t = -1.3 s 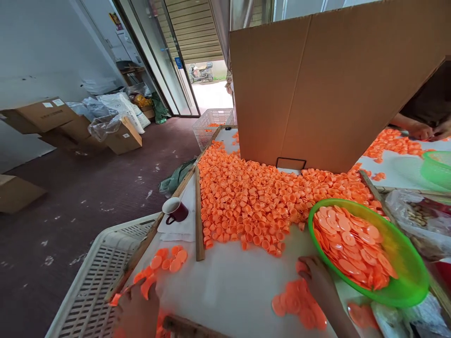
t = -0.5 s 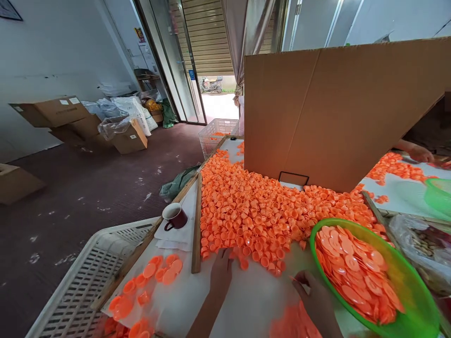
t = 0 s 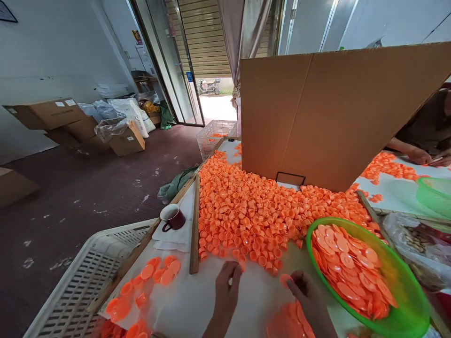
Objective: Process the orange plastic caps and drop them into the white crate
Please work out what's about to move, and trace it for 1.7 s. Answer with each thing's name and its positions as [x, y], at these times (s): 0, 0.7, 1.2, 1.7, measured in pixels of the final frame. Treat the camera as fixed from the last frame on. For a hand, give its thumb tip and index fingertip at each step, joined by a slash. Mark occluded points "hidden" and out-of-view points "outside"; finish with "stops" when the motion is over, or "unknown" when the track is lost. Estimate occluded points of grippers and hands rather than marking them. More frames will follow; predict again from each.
orange plastic cap: [239, 269] [261, 282] [262, 277] [262, 283]
orange plastic disc: [285, 281] [267, 284] stops
left hand: [240, 267]/[242, 271] [265, 285]/[264, 291] [261, 277]/[265, 283] [265, 285]/[266, 284]
right hand: [287, 280]/[289, 284] [267, 286]/[263, 277] [264, 284]/[263, 282] [268, 283]/[264, 279]

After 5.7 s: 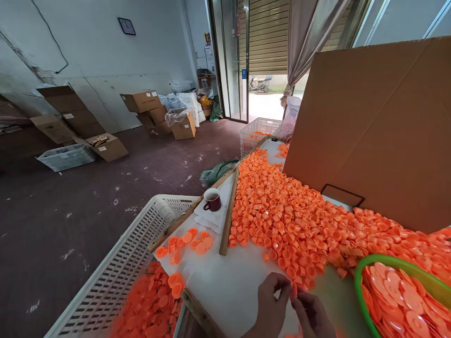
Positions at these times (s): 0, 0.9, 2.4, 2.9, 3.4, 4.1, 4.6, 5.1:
orange plastic cap: [293, 290] [284, 295] [285, 305] [261, 303] hidden hidden hidden hidden
orange plastic disc: [295, 293] [289, 300] [288, 311] [261, 303] hidden hidden hidden hidden
orange plastic cap: hidden hidden [269, 283] [269, 283] [269, 283] [266, 291] [280, 286] [280, 290]
orange plastic disc: hidden hidden hidden hidden outside outside [287, 296] [284, 295]
left hand: [290, 287]/[291, 289] [279, 290]/[278, 286] [292, 314]/[291, 302] [262, 294]/[263, 289] [210, 259]/[213, 250] [266, 280]/[267, 292] [275, 288]/[278, 278] [279, 297]/[280, 295]
right hand: [294, 300]/[297, 299] [291, 299]/[292, 287] [295, 323]/[292, 316] [289, 317]/[294, 300] outside outside [290, 307]/[291, 299] [286, 311]/[287, 294]

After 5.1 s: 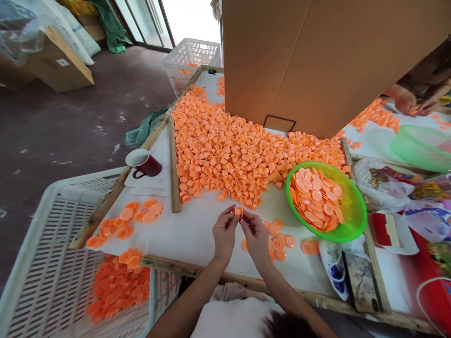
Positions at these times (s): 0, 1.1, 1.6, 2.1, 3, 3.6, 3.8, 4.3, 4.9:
orange plastic cap: [238, 212] [241, 220] [210, 220] hidden hidden hidden hidden hidden hidden
orange plastic disc: [241, 214] [243, 222] [211, 220] hidden hidden hidden hidden hidden hidden
orange plastic cap: hidden hidden hidden hidden [234, 216] [236, 218] [236, 218] [241, 222] [241, 223]
orange plastic disc: hidden [248, 245] [248, 245] [249, 244] [244, 217] [238, 220] [239, 220] [243, 223] [243, 225]
left hand: [238, 217]/[239, 215] [240, 220]/[242, 226] [208, 220]/[208, 220] unknown
right hand: [243, 222]/[243, 213] [241, 227]/[244, 223] [244, 226]/[248, 215] [254, 244]/[248, 239] [248, 216]/[248, 215] [245, 222]/[242, 219] [245, 223]/[243, 221] [244, 228]/[246, 219] [237, 230]/[242, 221]

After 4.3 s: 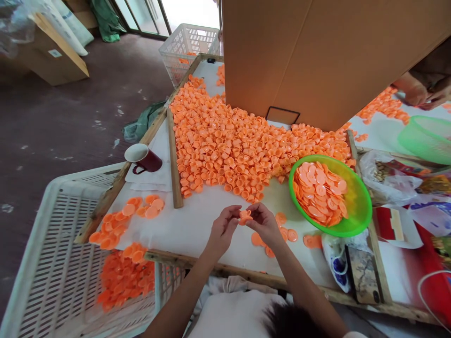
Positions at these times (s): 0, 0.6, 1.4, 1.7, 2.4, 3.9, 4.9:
orange plastic cap: [243, 217] [243, 218] [175, 216] hidden hidden hidden hidden
orange plastic disc: [245, 218] [245, 220] [175, 216] hidden hidden hidden hidden
orange plastic cap: hidden hidden hidden hidden [227, 209] [241, 220] hidden
orange plastic disc: hidden hidden [268, 221] [271, 221] [248, 217] [244, 221] hidden
left hand: [239, 219]/[241, 209] [239, 218]/[241, 214] [187, 219]/[184, 213] [178, 210]/[177, 202] [226, 211]/[225, 205] [245, 226]/[241, 220] unknown
right hand: [246, 222]/[248, 213] [239, 225]/[244, 216] [262, 218]/[261, 214] [271, 222]/[270, 220] [250, 218]/[251, 209] [244, 225]/[245, 218] [277, 229]/[276, 223]

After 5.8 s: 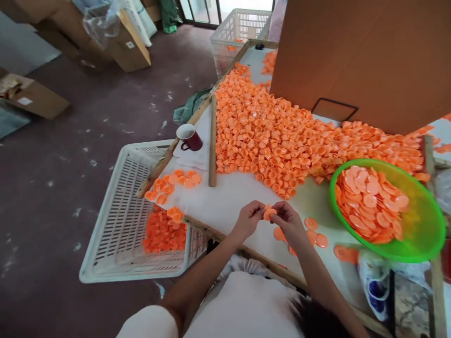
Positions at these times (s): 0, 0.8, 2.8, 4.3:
orange plastic disc: hidden hidden [282, 230] [272, 204]
left hand: [268, 210]/[267, 215] [272, 214]/[274, 223] unknown
right hand: [270, 213]/[272, 210] [275, 216]/[274, 208] [281, 231]/[280, 227] [269, 207]/[269, 199]

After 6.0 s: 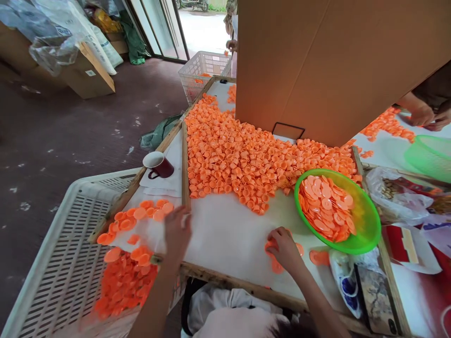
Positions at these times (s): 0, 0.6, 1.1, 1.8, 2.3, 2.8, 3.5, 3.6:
orange plastic cap: hidden [236, 210] [248, 226] [253, 231] [252, 234] hidden hidden hidden
orange plastic disc: [271, 247] [278, 243] [254, 230] [255, 233] [254, 238] hidden hidden hidden
orange plastic cap: hidden hidden hidden hidden hidden hidden [240, 208] [245, 217]
orange plastic disc: hidden hidden hidden hidden hidden [273, 250] [268, 233] [261, 224]
left hand: [198, 215]/[200, 209] [235, 213]/[236, 214] [249, 228]/[248, 232] [253, 232]/[254, 236] [253, 234]/[253, 237] [173, 222]/[167, 214] [244, 213]/[245, 204] [244, 217]/[241, 208]
right hand: [273, 248]/[269, 242] [276, 244]/[276, 238] [259, 223]/[257, 218] [255, 232]/[254, 229] [256, 231]/[253, 232] [277, 253]/[273, 247] [271, 232]/[271, 232] [266, 224]/[265, 225]

